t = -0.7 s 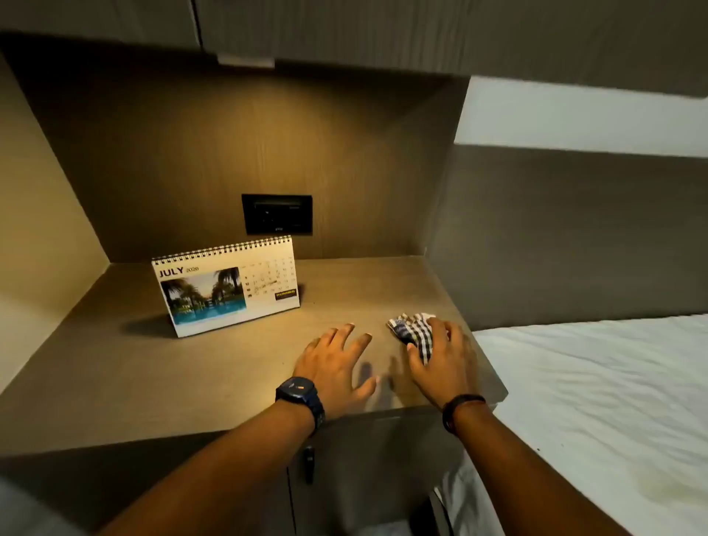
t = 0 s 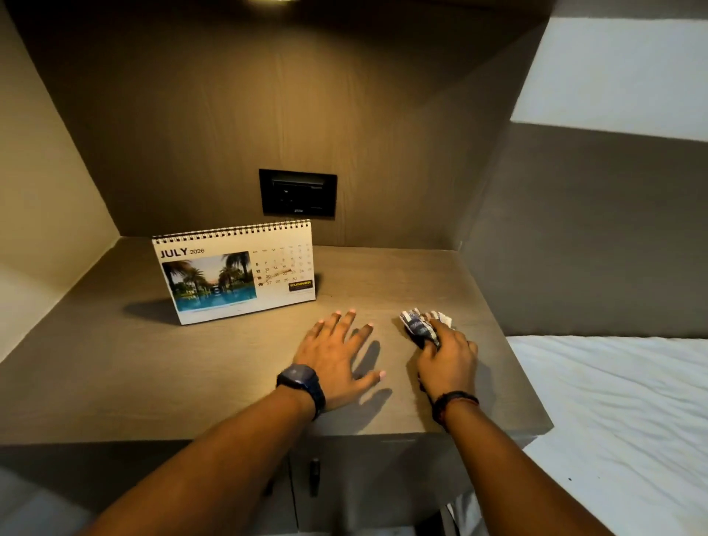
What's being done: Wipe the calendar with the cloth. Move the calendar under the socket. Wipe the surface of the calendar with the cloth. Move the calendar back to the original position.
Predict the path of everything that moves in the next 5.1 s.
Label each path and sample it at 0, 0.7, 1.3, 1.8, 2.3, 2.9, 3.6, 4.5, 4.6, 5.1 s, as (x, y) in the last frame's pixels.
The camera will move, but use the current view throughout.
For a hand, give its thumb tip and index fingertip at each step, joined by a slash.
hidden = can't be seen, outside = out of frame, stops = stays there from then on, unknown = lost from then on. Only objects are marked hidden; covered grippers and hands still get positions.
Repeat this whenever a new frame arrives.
blue and white checkered cloth: (426, 330) (268, 256) (243, 272) (257, 270) (272, 262) (251, 265) (266, 262) (361, 274) (401, 291) (434, 337)
left hand: (384, 367)/(371, 319) (273, 223)/(281, 216) (275, 231)/(285, 214) (275, 233)/(286, 211) (276, 236)/(285, 204) (277, 237)/(285, 203) (274, 236)/(285, 205) (299, 231)/(290, 185) (331, 259)/(327, 213) (395, 377)/(388, 329)
right hand: (434, 345)/(433, 318) (266, 282)/(284, 252) (239, 300)/(259, 272) (259, 294)/(284, 273) (269, 283)/(296, 267) (254, 285)/(278, 262) (265, 284)/(288, 262) (369, 302)/(372, 269) (409, 317)/(410, 286) (415, 354)/(433, 325)

